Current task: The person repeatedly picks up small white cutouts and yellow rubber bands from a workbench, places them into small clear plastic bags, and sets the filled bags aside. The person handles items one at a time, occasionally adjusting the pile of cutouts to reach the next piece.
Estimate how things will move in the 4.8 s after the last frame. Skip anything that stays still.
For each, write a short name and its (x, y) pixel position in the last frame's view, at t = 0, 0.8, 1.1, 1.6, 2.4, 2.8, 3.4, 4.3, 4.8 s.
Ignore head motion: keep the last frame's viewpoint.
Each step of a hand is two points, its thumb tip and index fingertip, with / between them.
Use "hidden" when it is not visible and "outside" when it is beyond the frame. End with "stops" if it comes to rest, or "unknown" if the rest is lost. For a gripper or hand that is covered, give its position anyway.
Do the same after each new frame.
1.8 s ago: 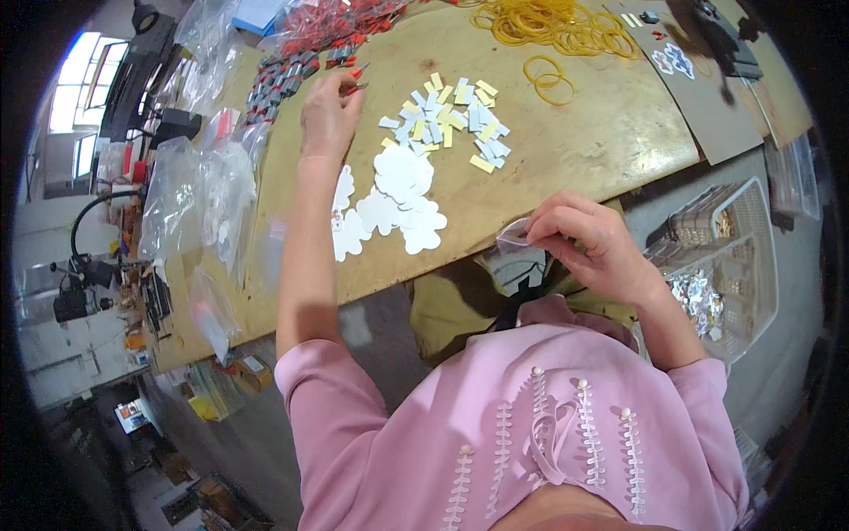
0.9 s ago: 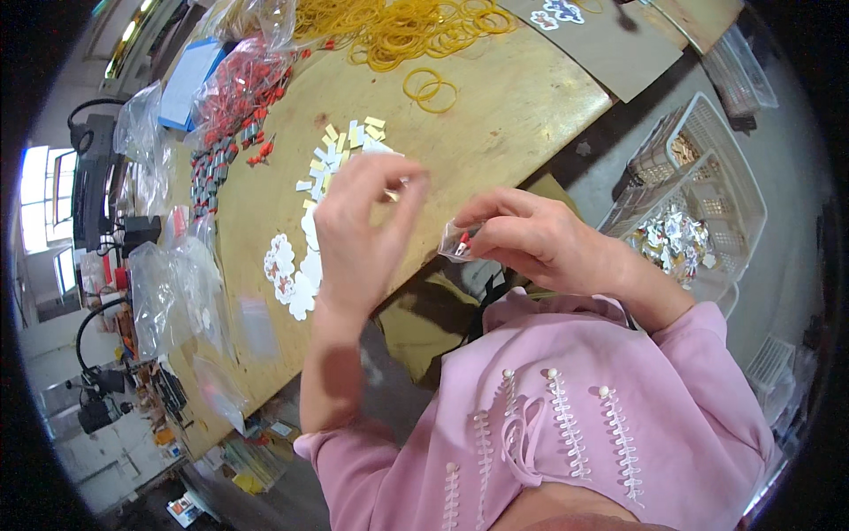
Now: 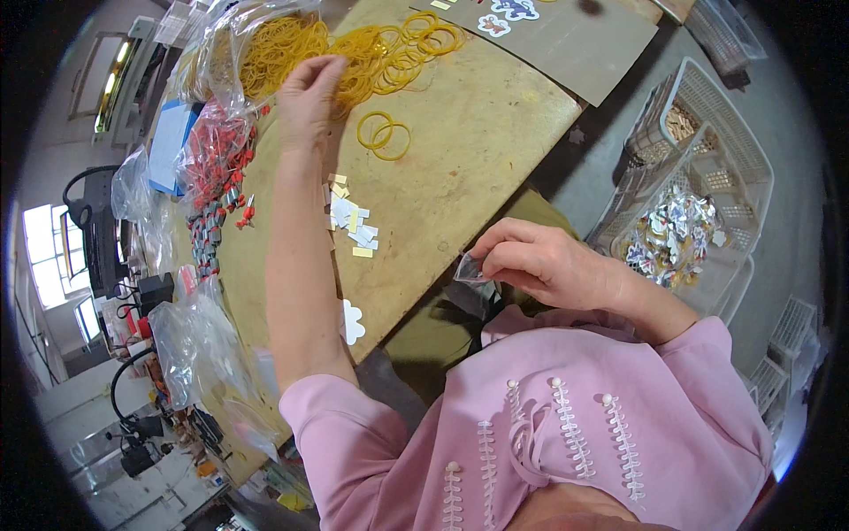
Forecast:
small clear zip bag: (471, 269) (472, 279) (478, 278) (452, 295) (428, 331) (435, 346) (431, 343) (383, 345) (367, 341)
bunch of yellow rubber bands: (383, 135) (392, 154) (384, 162) (330, 223) (418, 342) (427, 363) (402, 365) (365, 363) (344, 346)
left hand: (343, 64)/(343, 61) (387, 149)/(375, 154) (370, 154)/(364, 154) (328, 218)/(323, 196) (412, 336)/(411, 326) (424, 357)/(422, 351) (415, 343)/(415, 327) (394, 353)/(371, 332) (333, 347)/(314, 337)
right hand: (495, 283)/(494, 274) (499, 289)/(496, 284) (502, 290)/(502, 284) (478, 303)/(472, 300) (446, 338)/(430, 339) (456, 351)/(440, 355) (449, 351)/(440, 350) (418, 340)/(401, 346) (399, 332)/(382, 341)

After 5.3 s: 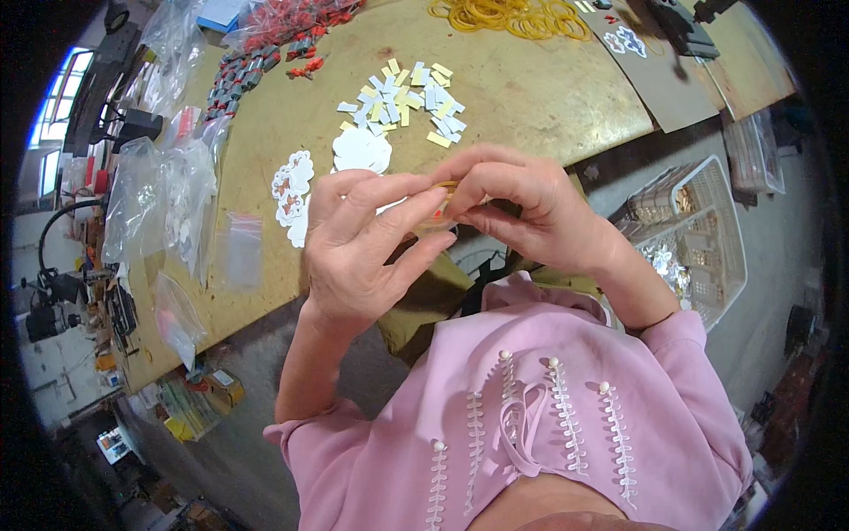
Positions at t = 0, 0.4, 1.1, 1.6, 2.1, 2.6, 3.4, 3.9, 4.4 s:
small clear zip bag: (435, 216) (436, 220) (435, 210) (447, 221) (452, 215) (471, 234) (476, 263) (497, 236) hidden
bunch of yellow rubber bands: (439, 202) (434, 207) (437, 205) (441, 225) (443, 219) (462, 233) (482, 275) (498, 253) hidden
left hand: (432, 231)/(434, 188) (436, 249)/(431, 227) (426, 224)/(419, 200) (425, 207)/(425, 204) (413, 207)/(418, 203) (433, 231)/(425, 232) (455, 265)/(459, 265) (421, 259)/(429, 255) (261, 247)/(241, 238)
right hand: (463, 219)/(458, 214) (454, 226)/(452, 221) (457, 203)/(457, 197) (456, 220)/(445, 207) (478, 183)/(468, 181) (471, 203)/(466, 207) (512, 202)/(474, 203) (516, 228)/(495, 208) (658, 255)/(664, 252)

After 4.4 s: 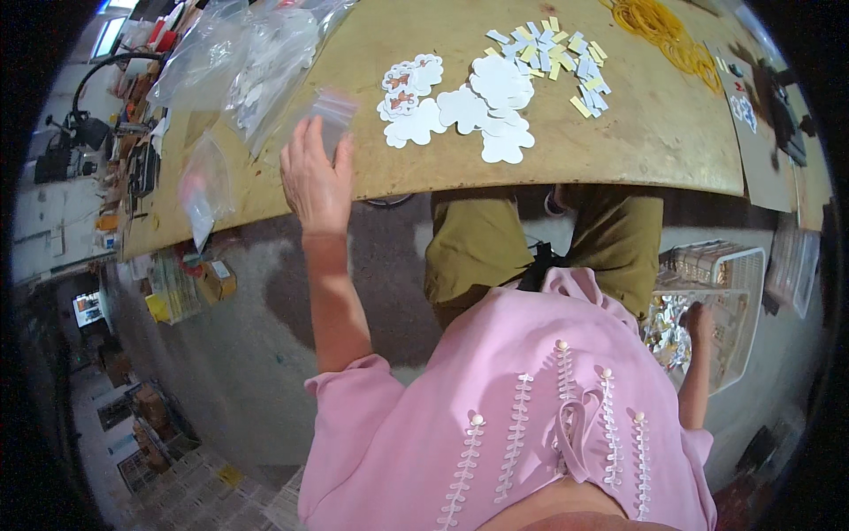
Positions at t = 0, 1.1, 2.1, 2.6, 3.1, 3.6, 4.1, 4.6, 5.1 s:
small clear zip bag: (329, 122) (544, 208) (553, 213) (530, 246) (557, 243) (545, 235) (549, 238) (548, 241) (543, 245)
left hand: (340, 136)/(321, 120) (499, 201)/(528, 189) (539, 237)/(539, 230) (513, 205)/(521, 190) (368, 50)/(377, 44) outside (434, 42)/(441, 19) (488, 110)/(481, 89) (486, 107)/(473, 88)
right hand: (684, 312)/(690, 313) (567, 227)/(568, 243) (576, 202)/(574, 214) (574, 268)/(559, 249) (582, 263)/(579, 251) (568, 259)/(564, 248) (572, 263)/(567, 251) (571, 268)/(565, 253) (567, 269)/(562, 256)

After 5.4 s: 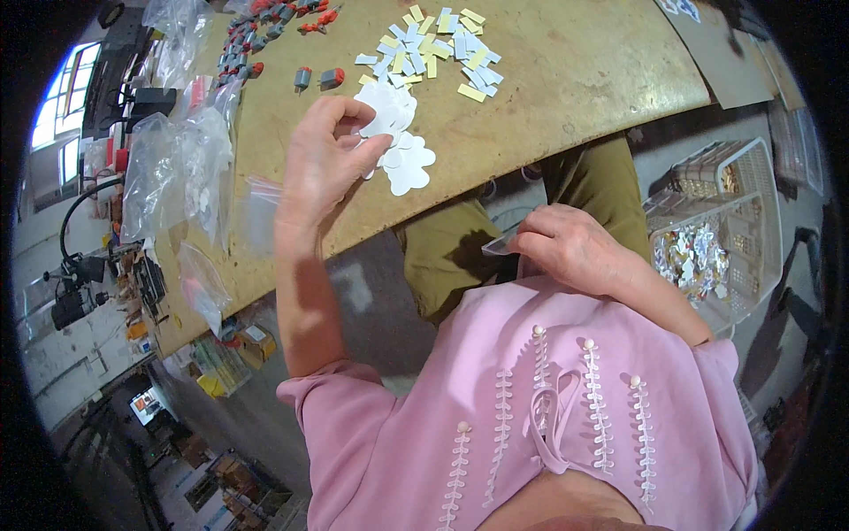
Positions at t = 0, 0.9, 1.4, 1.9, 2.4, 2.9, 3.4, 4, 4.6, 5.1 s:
small clear zip bag: (500, 244) (507, 210) (487, 214) (480, 244) (475, 250) (475, 247) (480, 241) (483, 232) (464, 224) (490, 225)
white cutout with purple print: (367, 138) (371, 115) (469, 212) (472, 236) (472, 249) (474, 249) (480, 243) (484, 232) (467, 230) hidden
small white cutout with orange print: hidden hidden hidden hidden hidden hidden (316, 171) (284, 182) (493, 246) hidden
left hand: (384, 140)/(369, 123) (344, 138)/(334, 126) (436, 219)/(432, 208) (455, 240)/(449, 230) (461, 245)/(465, 233) (408, 231)/(405, 220) (323, 162)/(309, 161) (288, 193)/(283, 190) (479, 259)/(478, 252) (471, 227)/(474, 216)
right hand: (533, 258)/(521, 249) (543, 227)/(523, 216) (520, 240)/(493, 229) (509, 259)/(486, 252) (502, 253)/(479, 250) (512, 252)/(493, 246) (516, 245)/(499, 237) (520, 256)/(508, 240) (509, 265)/(501, 245) (517, 250)/(512, 233)

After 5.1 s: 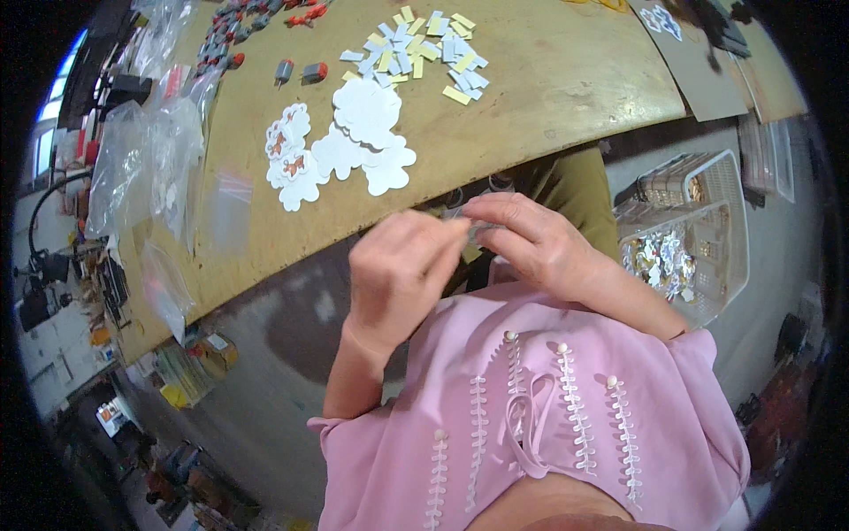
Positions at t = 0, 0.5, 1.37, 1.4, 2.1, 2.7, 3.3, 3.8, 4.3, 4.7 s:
small clear zip bag: (467, 228) (489, 215) (497, 197) (497, 195) (492, 216) (496, 190) (487, 208) (499, 220) (508, 198) (525, 189)
gray motor with red cap: (314, 72) (314, 72) (314, 72) (314, 72) hidden hidden (427, 140) (496, 214) (522, 190) (535, 189)
left hand: (449, 229)/(454, 218) (453, 72)/(440, 62) (442, 109)/(435, 101) (444, 116)/(438, 108) (477, 227)/(479, 210) (346, 95)/(350, 73) (429, 159)/(411, 115) (475, 232)/(485, 208) (420, 55)/(427, 39) outside
right hand: (493, 253)/(490, 237) (512, 244)/(513, 227) (526, 238)/(523, 211) (527, 238)/(524, 210) (517, 237)/(513, 218) (539, 201)/(533, 189) (521, 232)/(514, 222) (509, 245)/(495, 222) (541, 225)/(536, 205) (552, 218)/(549, 201)

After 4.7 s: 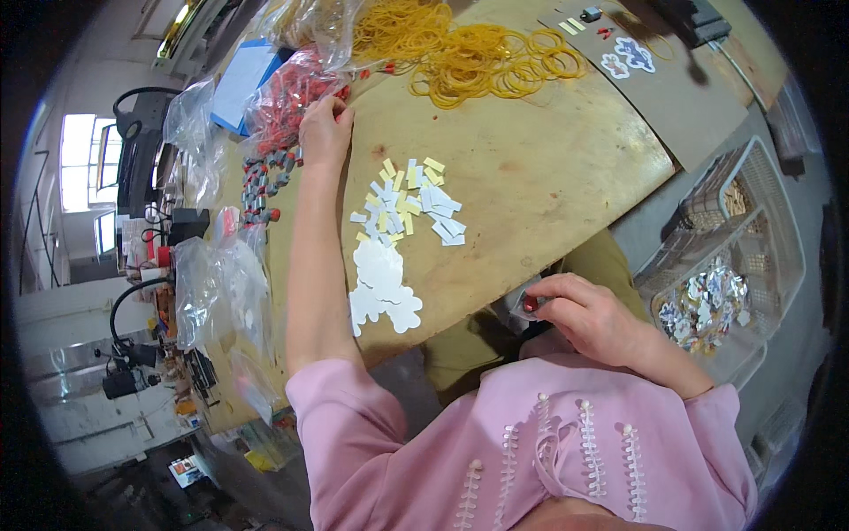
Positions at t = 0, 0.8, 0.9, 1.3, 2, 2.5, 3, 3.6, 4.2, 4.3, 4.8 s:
small clear zip bag: (521, 304) (521, 310) (519, 310) (520, 305) (533, 307) (538, 296) (527, 305) (527, 308) (524, 319) (525, 320) (517, 321)
small red clips: hidden (327, 166) (323, 168) (520, 291) hidden hidden hidden hidden hidden hidden hidden
bunch of yellow rubber bands: hidden hidden hidden hidden (536, 93) (541, 137) (492, 174) (479, 204) (516, 266) (513, 267) (506, 277)
few yellow rubber bands: hidden hidden hidden hidden hidden (558, 141) (534, 184) stops
left hand: (350, 113)/(340, 107) (326, 145)/(325, 150) (321, 149)/(321, 152) (504, 293)/(505, 284) (533, 116)/(536, 101) (539, 159)/(533, 150) (487, 180)/(485, 166) (470, 209)/(464, 170) (489, 268)/(503, 245) (486, 268)/(501, 246) (494, 281)/(506, 244)
right hand: (549, 324)/(543, 311) (547, 317)/(542, 308) (544, 316)/(538, 308) (531, 313)/(521, 301) (554, 327)/(550, 313) (559, 319)/(556, 305) (554, 330)/(548, 315) (548, 334)/(545, 316) (546, 339)/(545, 324) (545, 340)/(545, 325) (541, 360)/(536, 330)

